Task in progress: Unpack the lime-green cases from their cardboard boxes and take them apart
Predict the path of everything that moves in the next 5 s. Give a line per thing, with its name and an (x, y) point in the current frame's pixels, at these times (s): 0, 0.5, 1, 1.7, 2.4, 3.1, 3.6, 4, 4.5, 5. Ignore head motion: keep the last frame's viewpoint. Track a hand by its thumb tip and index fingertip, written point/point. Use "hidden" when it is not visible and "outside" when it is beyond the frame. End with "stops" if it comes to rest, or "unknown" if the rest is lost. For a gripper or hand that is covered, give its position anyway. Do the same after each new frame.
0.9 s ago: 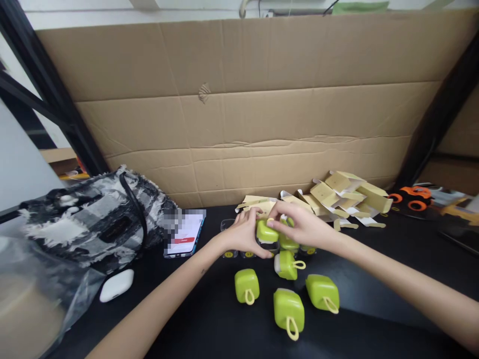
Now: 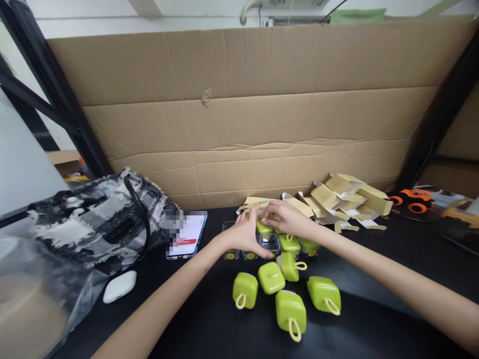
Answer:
lime-green case: (264, 227) (307, 243) (317, 261) stops
lime-green case: (290, 242) (290, 242) (290, 242) (293, 241) (304, 223) (343, 252) stops
lime-green case: (281, 226) (281, 226) (281, 226) (281, 226) (281, 226) (281, 226) (284, 227) (311, 212) (321, 232) (322, 232)
left hand: (274, 260)/(265, 208) (273, 261)/(266, 218) (287, 247)/(273, 206) (294, 254)/(288, 205) (294, 255)/(286, 198) (297, 253)/(287, 201) (296, 254)/(281, 199) (298, 255)/(283, 202) (301, 249)/(287, 204) (309, 256)/(301, 202)
right hand: (260, 220)/(260, 215) (303, 228)/(306, 231) (309, 233)/(306, 236) (289, 238)/(289, 238) (302, 213)/(304, 217) (294, 219)/(293, 218) (279, 221)/(279, 216) (311, 199)/(310, 202) (323, 217)/(322, 223) (308, 233)/(303, 236)

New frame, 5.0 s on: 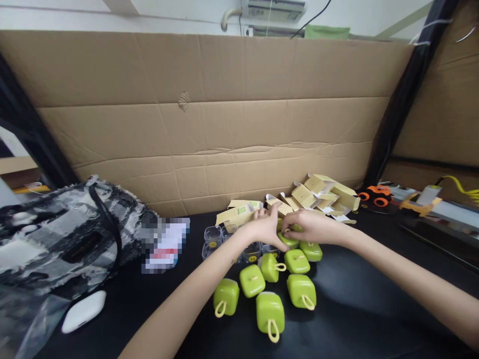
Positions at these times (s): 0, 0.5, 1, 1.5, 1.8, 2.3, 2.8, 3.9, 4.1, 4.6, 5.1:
lime-green case: (289, 239) (288, 232) (326, 241) (331, 253) stops
lime-green case: (279, 226) (279, 226) (279, 226) (282, 227) (288, 207) (320, 233) hidden hidden (325, 237) stops
left hand: (289, 256)/(281, 204) (289, 254)/(281, 202) (294, 253)/(279, 204) (292, 251)/(277, 203) (289, 252)/(278, 205) (290, 252)/(295, 228) (229, 240)/(236, 226) (237, 240)/(237, 233) (248, 242)/(244, 235) (228, 237)/(234, 232) (215, 245)/(217, 240)
right hand: (288, 234)/(284, 237) (289, 222)/(288, 225) (324, 229)/(325, 232) (275, 219)/(276, 216) (296, 203)/(295, 204) (321, 224)/(320, 228) (285, 232)/(271, 228) (268, 238)/(266, 229) (263, 238)/(265, 231) (288, 234)/(272, 226) (279, 230)/(267, 229)

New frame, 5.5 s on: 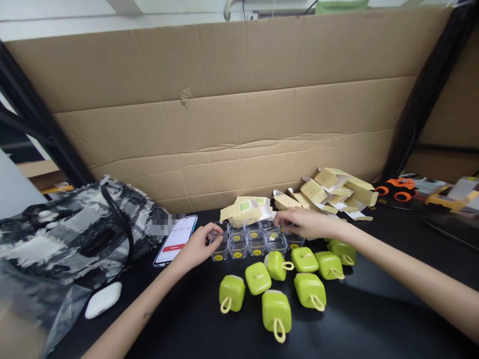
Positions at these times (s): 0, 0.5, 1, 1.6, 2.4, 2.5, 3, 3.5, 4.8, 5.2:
left hand: (222, 236)/(223, 234) (233, 242)/(234, 235) (235, 237)/(233, 233) (281, 233)/(276, 222) (282, 228)/(281, 217) (281, 227)/(280, 216) (277, 227)/(278, 218) unknown
right hand: (286, 228)/(276, 227) (277, 235)/(276, 230) (276, 227)/(274, 220) (290, 228)/(286, 224) (289, 232)/(288, 228) (288, 232)/(287, 228) (284, 225)/(282, 221) (287, 233)/(285, 227) (273, 233)/(273, 229) (289, 234)/(273, 225)

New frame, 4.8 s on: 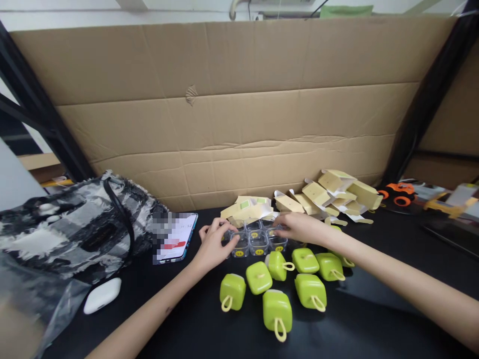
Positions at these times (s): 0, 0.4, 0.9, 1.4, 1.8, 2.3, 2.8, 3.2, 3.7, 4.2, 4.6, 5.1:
lime-green case: (233, 290) (233, 290) (233, 290) (233, 290) (233, 290) (233, 290) (233, 290) (233, 290) (233, 290) (230, 296) (242, 255) (240, 272)
yellow loop strap: (226, 303) (226, 303) (226, 303) (226, 303) (226, 303) (226, 303) (226, 303) (226, 303) (226, 303) (240, 270) (251, 244) hidden
left hand: (235, 237)/(236, 235) (234, 236)/(236, 235) (234, 236)/(237, 234) (230, 235)/(237, 235) (230, 232)/(237, 231) (226, 333)/(238, 262) (215, 257)/(216, 241) (215, 251)/(218, 237) (225, 246)/(206, 220) (214, 261)/(213, 244) (238, 245)/(247, 238) (238, 257)/(250, 249)
right hand: (274, 233)/(274, 229) (290, 234)/(275, 225) (288, 231)/(274, 229) (285, 232)/(273, 231) (282, 231)/(272, 229) (284, 231)/(276, 233) (282, 248)/(273, 253) (281, 259)/(273, 266) (274, 270)/(265, 276) (232, 307)/(226, 289) (246, 251)/(241, 242) (244, 293)/(232, 260)

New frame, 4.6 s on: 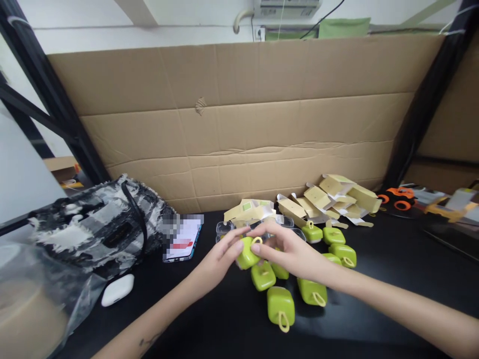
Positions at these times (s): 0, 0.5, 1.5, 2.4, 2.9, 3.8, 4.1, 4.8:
lime-green case: (248, 252) (246, 267) (248, 276) (292, 251) (280, 259) (268, 276) (266, 277) (270, 285)
small white roller: hidden (240, 274) (238, 274) (232, 258) (235, 254) stops
yellow loop strap: (256, 242) hidden hidden hidden (290, 251) (279, 275) (277, 276) (281, 281)
left hand: (245, 242)/(252, 237) (245, 252)/(255, 247) (254, 294)/(249, 241) (227, 265)/(234, 255) (240, 263)/(248, 263) (271, 281)/(273, 278) (269, 280)/(272, 279) (269, 290)/(271, 285)
right hand: (252, 248)/(247, 240) (251, 286)/(240, 256) (259, 287)/(240, 267) (291, 268)/(287, 234) (279, 277)/(280, 246) (279, 275)/(294, 277) (278, 275)/(291, 279) (285, 302)/(270, 265)

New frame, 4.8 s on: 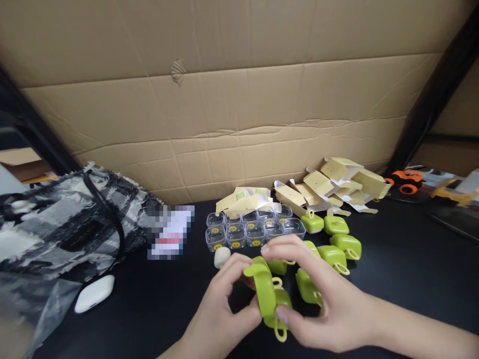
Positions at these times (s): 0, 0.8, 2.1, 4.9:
lime-green case: (263, 288) (331, 203) (358, 235) (358, 235)
lime-green case: (280, 308) (280, 308) (280, 308) (273, 352)
lime-green case: (257, 274) (257, 274) (256, 275) (255, 290)
yellow loop strap: (276, 283) (255, 266) (384, 235) (379, 237)
left hand: (263, 295)/(265, 290) (245, 274)/(246, 276) (249, 272)/(258, 271) outside/(285, 340)
right hand: (281, 313)/(263, 272) (329, 215)/(329, 203) (389, 225)/(384, 230) outside/(256, 343)

